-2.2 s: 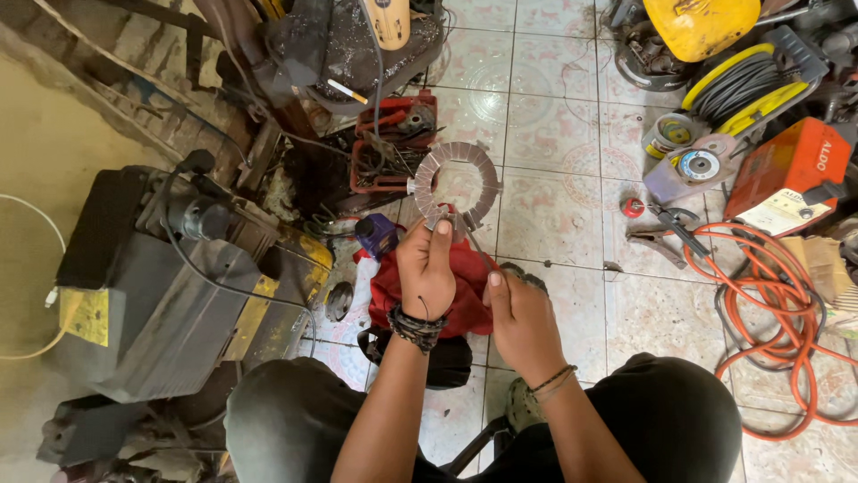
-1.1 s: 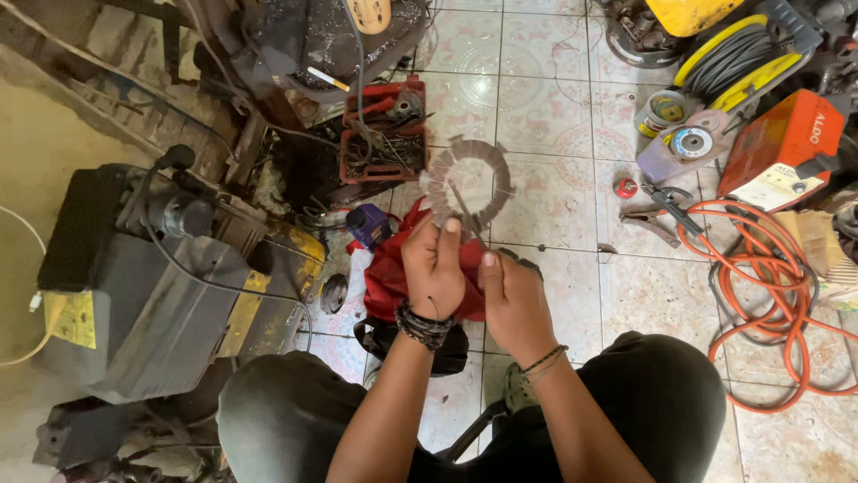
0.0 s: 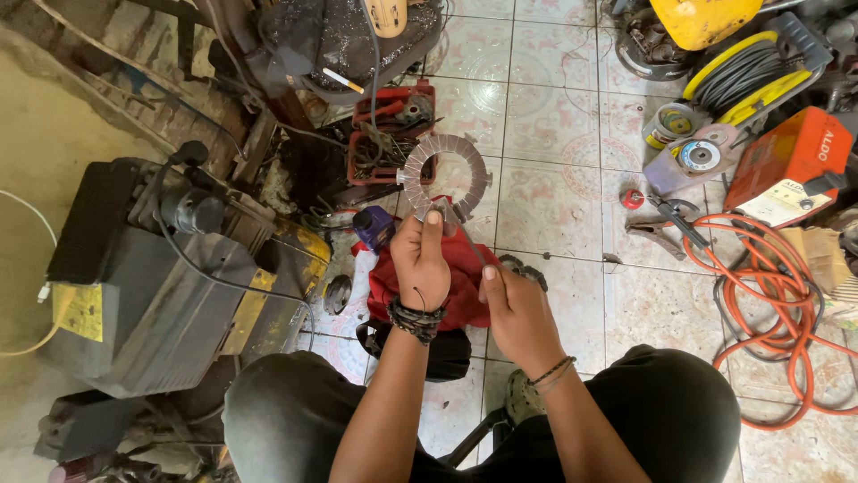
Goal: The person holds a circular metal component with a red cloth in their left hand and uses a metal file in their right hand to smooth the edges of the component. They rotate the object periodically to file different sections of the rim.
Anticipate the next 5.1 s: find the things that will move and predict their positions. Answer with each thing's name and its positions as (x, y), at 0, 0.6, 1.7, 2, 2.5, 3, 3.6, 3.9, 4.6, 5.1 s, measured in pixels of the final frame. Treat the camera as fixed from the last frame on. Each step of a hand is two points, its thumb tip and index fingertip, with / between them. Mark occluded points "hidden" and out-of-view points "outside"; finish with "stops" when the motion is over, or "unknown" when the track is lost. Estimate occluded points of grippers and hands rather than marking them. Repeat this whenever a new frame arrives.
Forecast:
ring-shaped metal clutch plate: (445, 177) (462, 184) (451, 185) (420, 172) (437, 175) (436, 174) (466, 186) (457, 185) (460, 185) (443, 182)
thin flat metal saw blade: (477, 255) (482, 245) (480, 252) (485, 247) (470, 231) (460, 236) (471, 224) (463, 224) (467, 224) (464, 234)
left hand: (430, 211)/(449, 240) (443, 220)/(456, 250) (432, 218)/(452, 250) (408, 213)/(433, 229) (426, 212)/(449, 239) (421, 211)/(441, 239) (446, 223)/(458, 254) (433, 223)/(448, 250) (442, 225)/(454, 255) (430, 220)/(431, 259)
right hand: (492, 261)/(479, 297) (498, 259)/(484, 297) (495, 266)/(486, 304) (503, 271)/(491, 306) (490, 285)/(484, 236) (483, 289)/(462, 236) (492, 287)/(475, 236) (486, 290)/(462, 229) (495, 298)/(472, 239) (488, 307)/(472, 247)

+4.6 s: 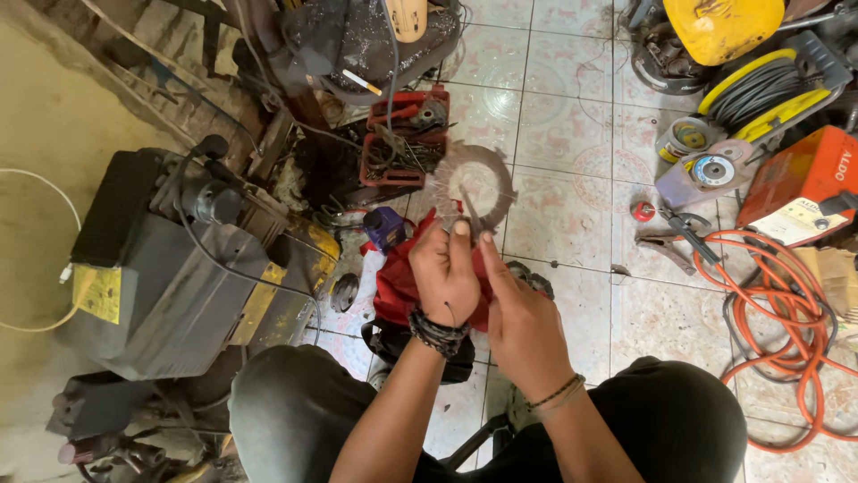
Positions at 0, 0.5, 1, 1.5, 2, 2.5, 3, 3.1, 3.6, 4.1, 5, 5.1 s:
ring-shaped metal clutch plate: (473, 186) (457, 182) (463, 186) (509, 189) (484, 218) (462, 204) (500, 231) (509, 226) (507, 199) (490, 188) (475, 185) (452, 176)
thin flat metal saw blade: (479, 225) (475, 235) (479, 239) (580, 252) (570, 255) (536, 247) (548, 270) (558, 269) (573, 262) (527, 250) (503, 229) (498, 239)
left hand: (454, 225)/(464, 255) (443, 219)/(442, 258) (446, 218)/(447, 254) (502, 231)/(514, 257) (473, 253)/(475, 257) (464, 224)/(470, 231) (485, 248)/(490, 258) (491, 251)/(496, 262) (489, 238)/(494, 258) (467, 228)/(475, 250) (465, 226)/(471, 254) (447, 221)/(456, 248)
right hand: (503, 300)/(483, 240) (496, 308)/(483, 248) (503, 312)/(484, 249) (569, 248)/(590, 201) (570, 243)/(538, 228) (545, 265)/(528, 237) (539, 264)/(524, 284) (546, 260)/(535, 280) (579, 270)/(552, 250) (539, 272)/(526, 249) (527, 281)/(516, 235) (525, 283)/(509, 237)

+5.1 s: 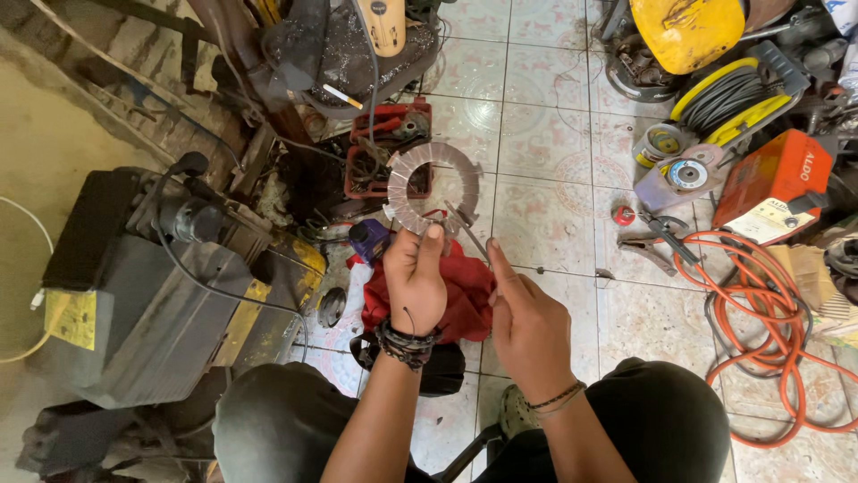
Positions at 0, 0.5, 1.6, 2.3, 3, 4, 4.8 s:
ring-shaped metal clutch plate: (433, 188) (417, 195) (432, 210) (435, 190) (432, 190) (374, 180) (414, 186)
thin flat metal saw blade: (481, 248) (478, 243) (471, 234) (491, 247) (470, 250) (478, 255) (463, 251)
left hand: (430, 233)/(440, 259) (437, 233)/(457, 246) (450, 246)/(451, 297) (430, 227)/(418, 263) (422, 228)/(401, 265) (375, 217)/(387, 246) (405, 223)/(408, 257)
right hand: (510, 291)/(491, 246) (505, 302)/(490, 249) (493, 293)/(483, 252) (509, 286)/(500, 243) (508, 299)/(481, 257) (523, 298)/(486, 259) (509, 300)/(473, 257)

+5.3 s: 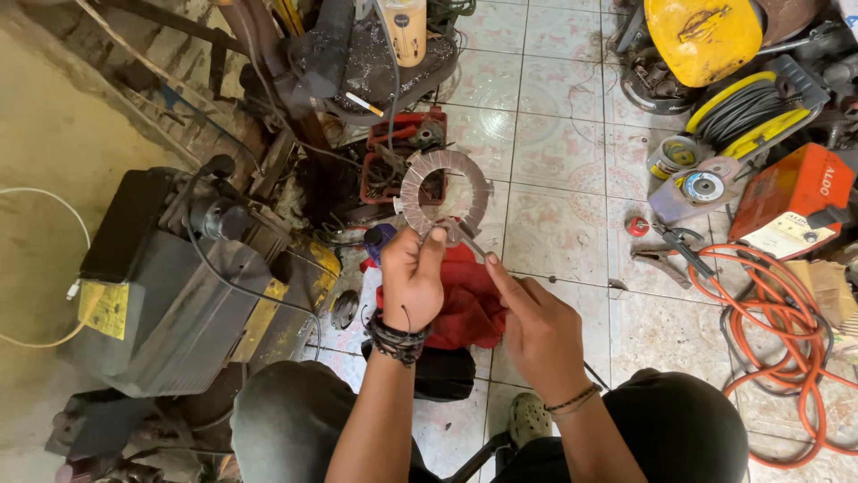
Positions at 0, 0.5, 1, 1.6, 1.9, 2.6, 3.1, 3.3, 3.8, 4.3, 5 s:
ring-shaped metal clutch plate: (444, 195) (448, 193) (472, 206) (471, 204) (474, 205) (475, 208) (405, 183) (406, 180) (427, 186) (462, 199) (414, 182)
thin flat metal saw blade: (481, 252) (483, 249) (484, 245) (487, 246) (487, 243) (488, 239) (489, 264) (497, 254) (485, 259) (489, 250) (502, 253)
left hand: (436, 230)/(419, 265) (436, 233)/(437, 262) (457, 235)/(455, 274) (455, 234)/(454, 275) (458, 234)/(438, 273) (465, 236)/(442, 273) (398, 221)/(406, 251) (401, 217)/(398, 251) (418, 224)/(414, 252) (449, 236)/(448, 267) (410, 220)/(404, 258)
right hand: (523, 303)/(493, 260) (520, 295)/(490, 253) (520, 289)/(491, 249) (524, 293)/(491, 250) (522, 297)/(497, 251) (524, 293)/(498, 250) (535, 308)/(497, 271) (542, 304)/(510, 262) (531, 303)/(497, 266) (527, 299)/(495, 259) (544, 299)/(515, 260)

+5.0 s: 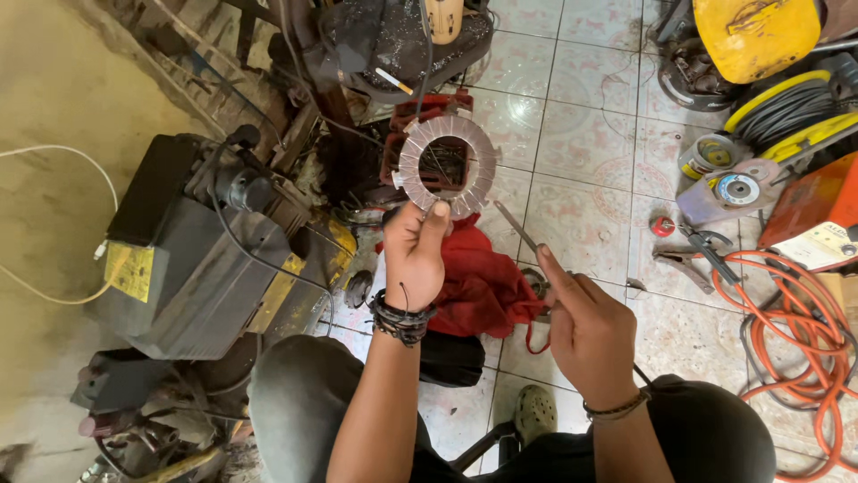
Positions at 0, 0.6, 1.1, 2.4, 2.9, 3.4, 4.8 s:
ring-shaped metal clutch plate: (446, 165) (544, 216) (488, 196) (412, 172) (462, 179) (474, 184) (438, 173)
thin flat metal saw blade: (532, 246) (610, 236) (544, 222) (528, 236) (550, 260) (551, 258) (562, 256)
left hand: (440, 205)/(429, 243) (553, 258)/(547, 278) (495, 246)/(500, 259) (432, 213)/(441, 235) (473, 214)/(440, 254) (477, 219)/(435, 252) (449, 206)/(421, 246)
right hand: (572, 296)/(545, 253) (595, 243)/(647, 199) (562, 276)/(554, 232) (556, 287)/(536, 240) (561, 282)/(551, 241) (574, 284)/(547, 248) (593, 293)/(557, 249)

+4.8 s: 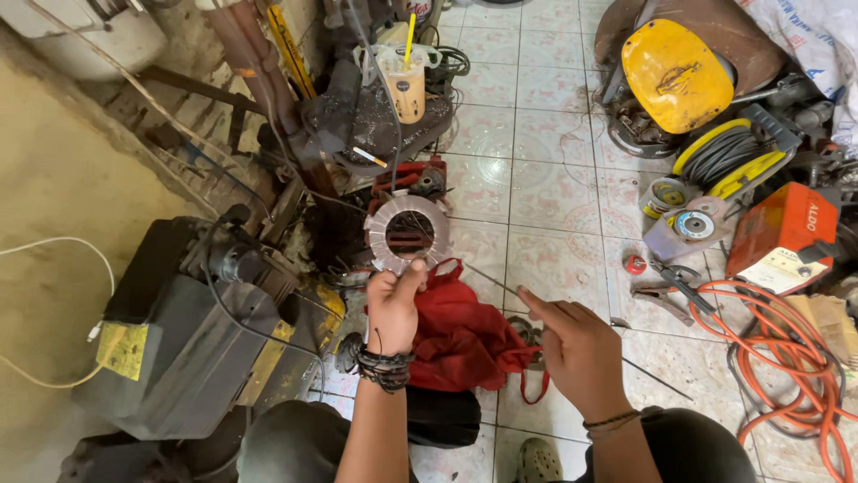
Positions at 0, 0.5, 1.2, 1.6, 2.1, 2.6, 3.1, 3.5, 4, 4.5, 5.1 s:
ring-shaped metal clutch plate: (409, 233) (494, 258) (456, 223) (448, 221) (433, 218) (421, 219) (420, 221) (415, 221) (413, 226) (417, 253) (409, 255)
thin flat metal saw blade: (527, 298) (550, 299) (509, 252) (504, 249) (501, 236) (484, 251) (475, 246) (455, 227) (452, 229) (457, 255) (447, 261)
left hand: (421, 261)/(400, 300) (488, 284)/(463, 314) (447, 238)/(446, 249) (464, 250)/(466, 240) (446, 244)/(453, 242) (440, 244)/(445, 231) (446, 247)/(446, 233) (438, 244)/(438, 230) (441, 246)/(438, 235) (443, 269)/(441, 256) (431, 277)/(434, 265)
right hand: (560, 330)/(521, 291) (530, 272)/(527, 251) (496, 230)/(494, 246) (491, 228)/(481, 241) (506, 248)/(494, 237) (494, 266)/(478, 228) (493, 264)/(471, 226) (494, 269)/(463, 232) (492, 269)/(460, 235) (489, 293)/(462, 258) (487, 296)/(459, 264)

